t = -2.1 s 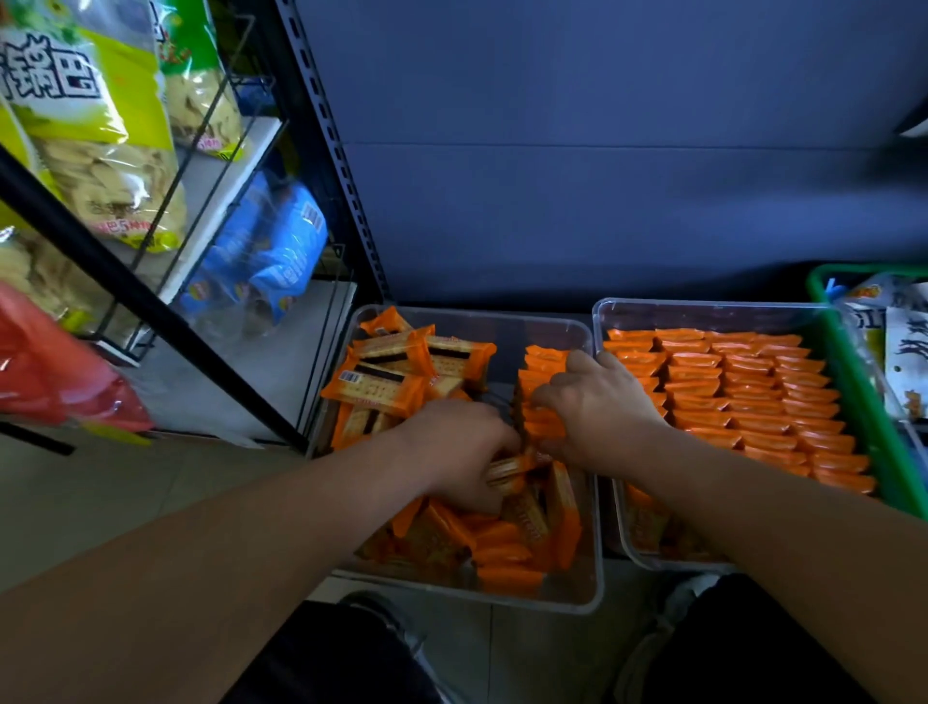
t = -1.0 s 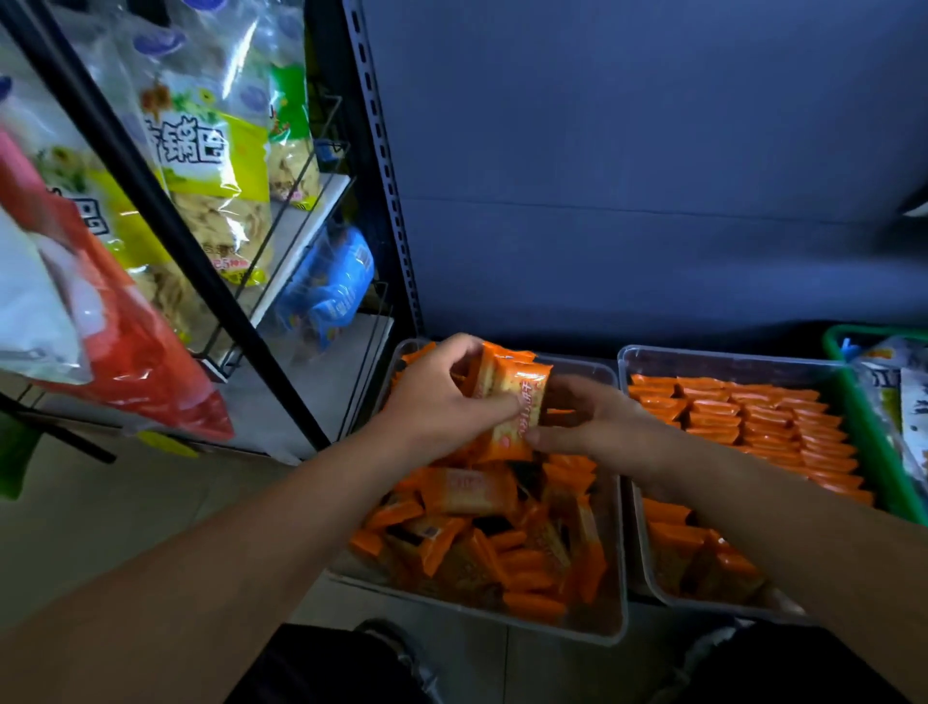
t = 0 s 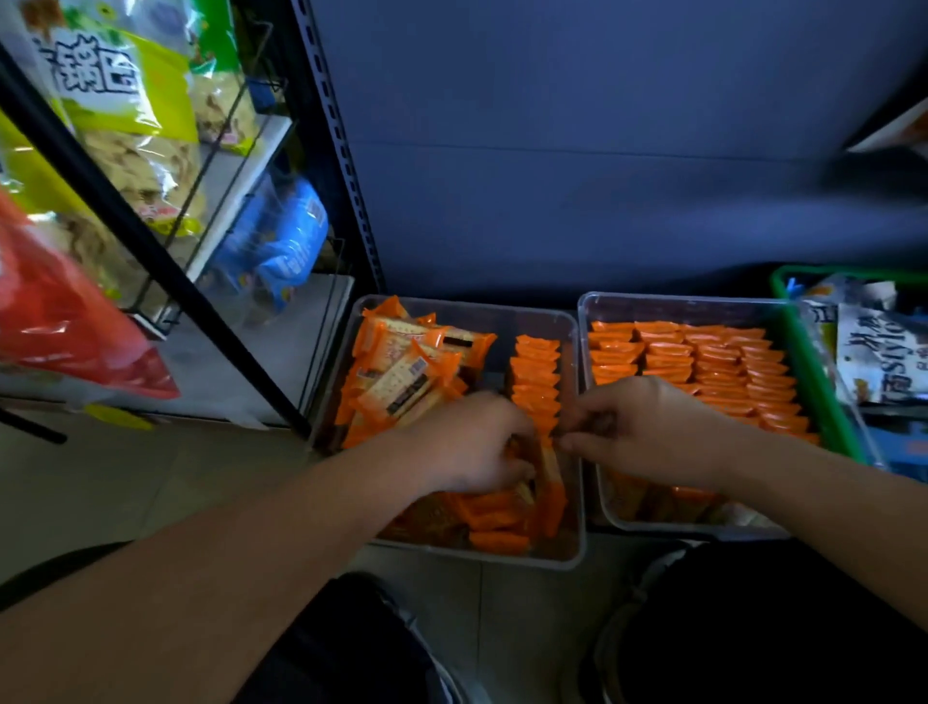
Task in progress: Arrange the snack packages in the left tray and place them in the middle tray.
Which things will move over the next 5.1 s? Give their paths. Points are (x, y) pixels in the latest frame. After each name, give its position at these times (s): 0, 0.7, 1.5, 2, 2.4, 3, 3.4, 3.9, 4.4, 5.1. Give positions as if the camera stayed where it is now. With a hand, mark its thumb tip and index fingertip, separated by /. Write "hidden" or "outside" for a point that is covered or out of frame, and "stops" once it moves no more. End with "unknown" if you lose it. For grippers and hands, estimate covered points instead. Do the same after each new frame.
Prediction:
orange cracker packet: (548, 486) (561, 485) (526, 409) (606, 378) (632, 393) (682, 426) (674, 427) (680, 423) (639, 409) (540, 429)
orange cracker packet: hidden hidden hidden hidden hidden hidden hidden (546, 489) (543, 495) (540, 510)
left hand: (530, 463)/(537, 444) (593, 492)/(579, 457) (512, 417)/(513, 384) (553, 365)/(561, 372) (601, 380)/(590, 381) (561, 488)/(555, 442) (574, 495)/(552, 451) (552, 509)/(555, 447) (526, 498)/(541, 469) (484, 450)/(495, 455)
right hand: (560, 441)/(567, 439) (586, 428)/(571, 414) (568, 397)/(572, 344) (614, 377)/(594, 369) (615, 376)/(617, 377) (650, 400)/(673, 411) (646, 402)/(651, 418) (646, 405)/(649, 414) (619, 400)/(616, 378) (548, 427)/(538, 395)

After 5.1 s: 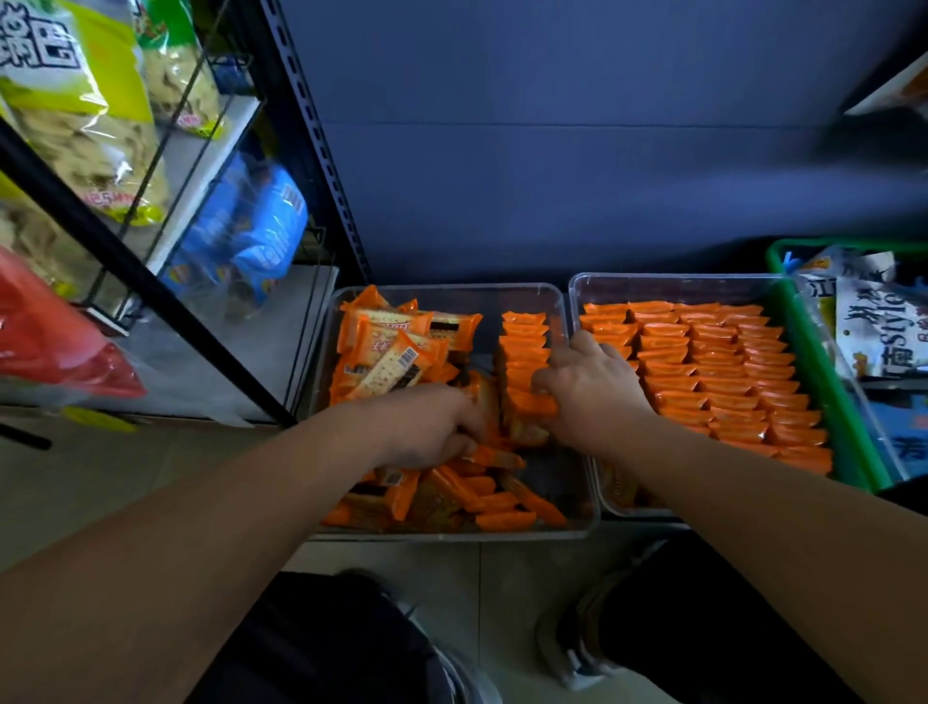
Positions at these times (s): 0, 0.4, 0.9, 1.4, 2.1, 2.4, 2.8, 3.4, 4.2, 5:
orange cracker packet: (490, 456) (509, 431) (563, 347) (552, 346) (539, 366) (532, 423) (534, 429) (534, 449) hidden hidden
orange cracker packet: (534, 501) (534, 501) (534, 501) (534, 501) (534, 501) (534, 501) (537, 506) (546, 385) (534, 437) hidden
bunch of orange cracker packets: (500, 511) (500, 511) (500, 511) (500, 511) (500, 511) (500, 511) (500, 511) (500, 511) (500, 511) (502, 477)
left hand: (474, 439)/(486, 443) (489, 385)/(499, 401) (591, 406)/(555, 366) (540, 377)/(554, 339) (510, 320)/(502, 279) (493, 418)/(499, 402) (532, 517)/(546, 491) (511, 351)/(519, 350) (509, 488)/(508, 467) (486, 454)/(497, 458)
right hand: (541, 413)/(529, 380) (539, 416)/(526, 378) (532, 354)/(554, 361) (584, 326)/(595, 291) (543, 373)/(509, 303) (536, 426)/(535, 400) (546, 429)/(539, 395) (558, 394)/(554, 373) (532, 426)/(529, 414) (512, 488)/(503, 434)

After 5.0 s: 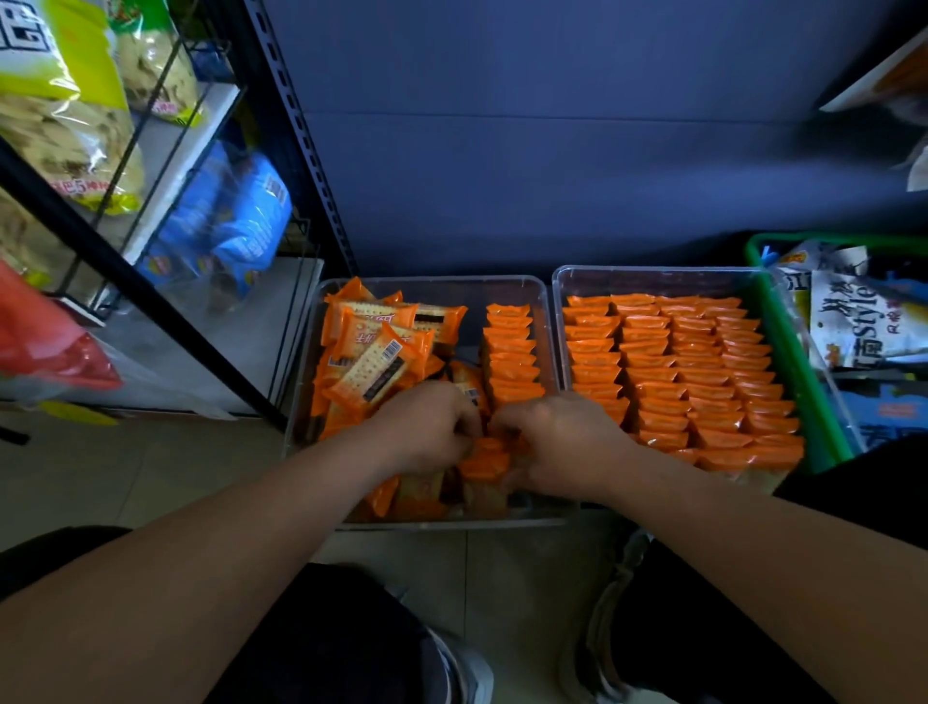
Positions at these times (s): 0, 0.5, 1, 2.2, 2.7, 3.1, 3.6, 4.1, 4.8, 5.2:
bunch of orange cracker packets: (486, 467) (512, 453) (511, 473) stops
orange cracker packet: hidden hidden (453, 438) (479, 338) (515, 321) (543, 308) (561, 288) (505, 278) (486, 305) (480, 316)
left hand: (469, 445)/(481, 448) (491, 405)/(498, 412) (447, 472)/(463, 426) (483, 323)/(476, 307) (492, 294)/(496, 300) (424, 345)/(413, 304) (443, 349)/(426, 332) (430, 332)/(423, 318) (417, 424)/(404, 408) (438, 330)/(441, 295)
right hand: (495, 477)/(486, 424) (522, 443)/(499, 401) (522, 475)/(500, 420) (476, 356)/(477, 324) (519, 336)/(524, 303) (547, 311)/(557, 301) (567, 301)/(582, 285) (509, 284)/(534, 276) (487, 313)/(504, 282) (486, 323)/(477, 307)

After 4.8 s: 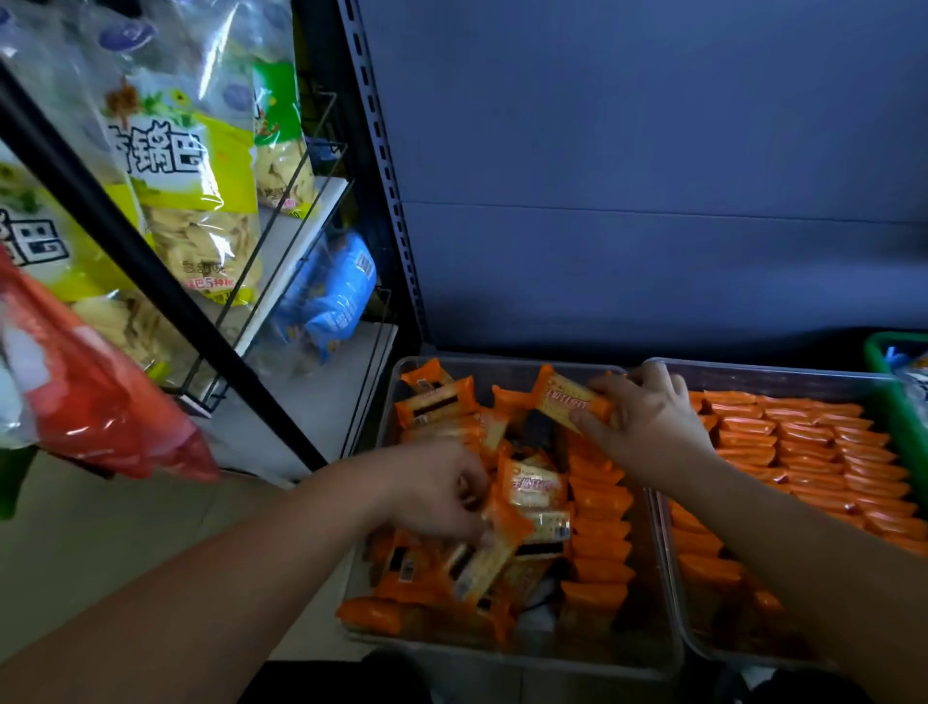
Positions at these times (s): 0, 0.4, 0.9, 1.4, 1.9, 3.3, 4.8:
orange cracker packet: (570, 399) (563, 410) (575, 423) (623, 355) (615, 369) (619, 408) (655, 412)
orange cracker packet: hidden hidden (519, 417) (531, 406) (552, 385) (586, 425) (645, 419)
left hand: (496, 534)/(480, 509) (515, 418)/(518, 379) (516, 411)/(508, 413) (521, 373)/(523, 372) (528, 341)/(530, 341) (567, 372)/(570, 364) (523, 455)/(513, 399)
right hand: (573, 410)/(590, 374) (570, 419)/(559, 400) (570, 434)/(573, 411) (631, 358)/(646, 328) (610, 395)/(608, 369) (601, 371)/(594, 369) (633, 390)/(638, 367)

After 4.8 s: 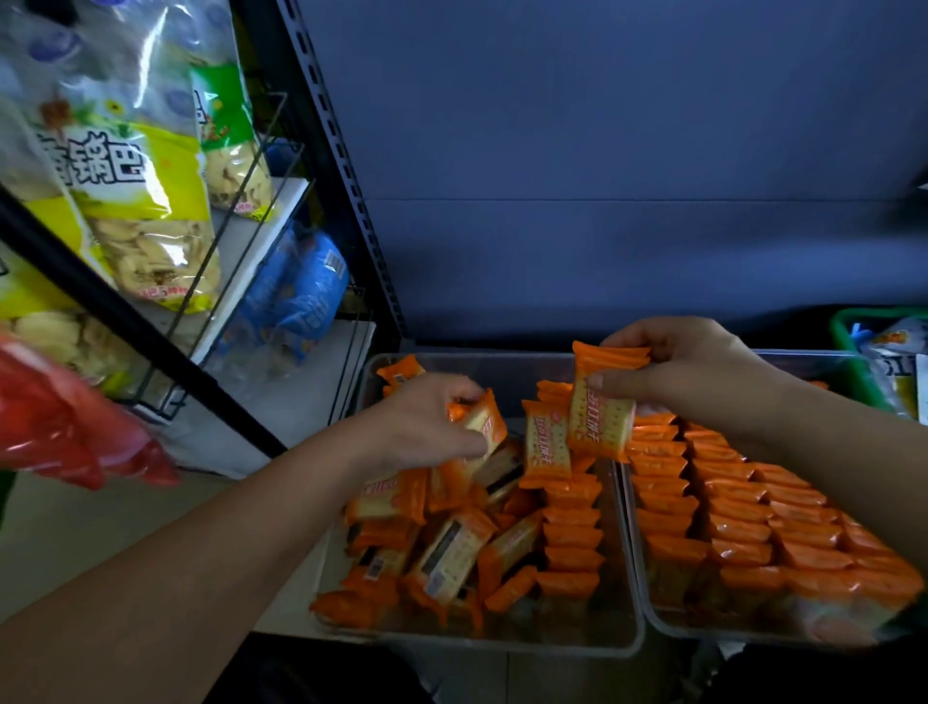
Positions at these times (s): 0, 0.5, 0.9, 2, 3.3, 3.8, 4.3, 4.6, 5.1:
orange cracker packet: (609, 399) (603, 410) (622, 409) (607, 392) (645, 392) (638, 391) (648, 376) (635, 389) (577, 400)
orange cracker packet: (600, 406) (594, 418) (612, 417) (600, 399) (638, 398) (631, 397) (641, 382) (627, 397) (570, 409)
orange cracker packet: (547, 441) (547, 441) (547, 441) (574, 525) stops
orange cracker packet: (478, 433) (458, 584) (491, 598) stops
orange cracker packet: hidden hidden hidden (504, 482) (501, 477) (507, 469) (505, 446) (442, 435) (423, 467)
left hand: (488, 447)/(481, 392) (468, 584)/(469, 522) (554, 444)/(514, 412) (518, 454)/(507, 435) (521, 489)/(525, 440) (513, 489)/(528, 443) (498, 470)/(523, 425) (472, 435)/(457, 372) (462, 476)/(454, 441)
right hand: (587, 379)/(593, 356) (582, 389)/(587, 364) (604, 392)/(610, 366) (589, 374)/(600, 354) (639, 376)/(639, 351) (633, 375)/(633, 352) (638, 359)/(643, 340) (623, 366)/(631, 342) (560, 377)/(569, 357)

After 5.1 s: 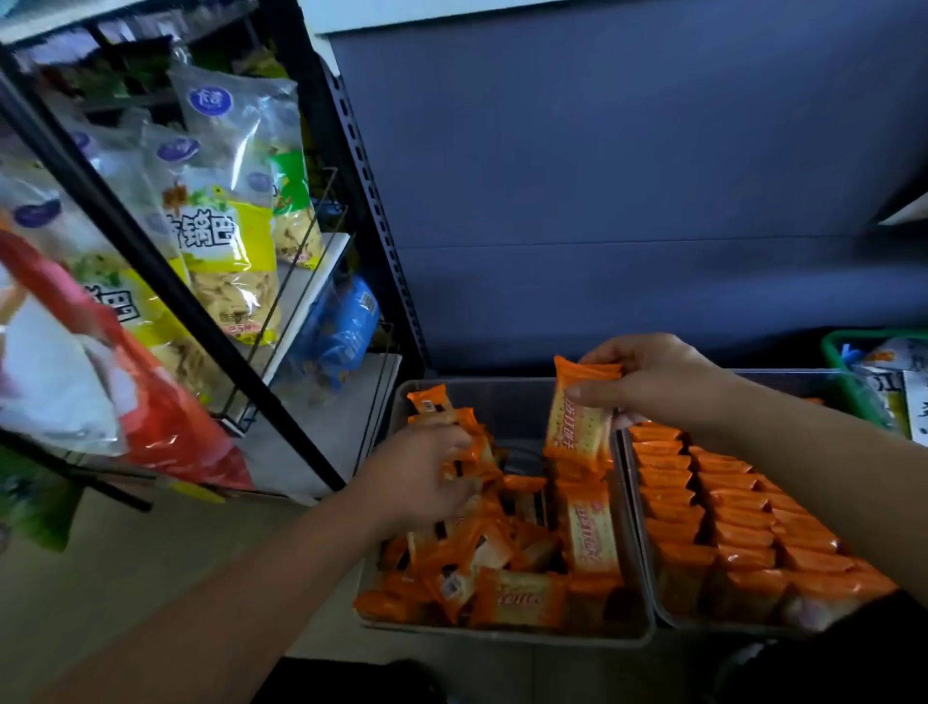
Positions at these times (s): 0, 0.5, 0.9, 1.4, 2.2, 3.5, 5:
orange cracker packet: (583, 411) (620, 408) (595, 410) (592, 415) (583, 430) (549, 393) (532, 423)
orange cracker packet: (577, 418) (614, 415) (590, 415) (586, 421) (577, 434) (545, 396) (529, 428)
orange cracker packet: (452, 472) (443, 493) (434, 510) stops
orange cracker packet: hidden (526, 461) (505, 424) (520, 414) (564, 433) (538, 400) (526, 433)
left hand: (486, 482)/(478, 452) (524, 467)/(523, 463) (502, 419)/(508, 391) (500, 381)/(519, 392) (546, 400)/(562, 386) (556, 438)/(547, 381) (463, 428)/(462, 391)
right hand: (567, 391)/(575, 375) (605, 387)/(612, 369) (589, 382)/(593, 372) (594, 390)/(586, 385) (563, 395)/(563, 400) (552, 385)/(552, 373) (526, 434)/(528, 388)

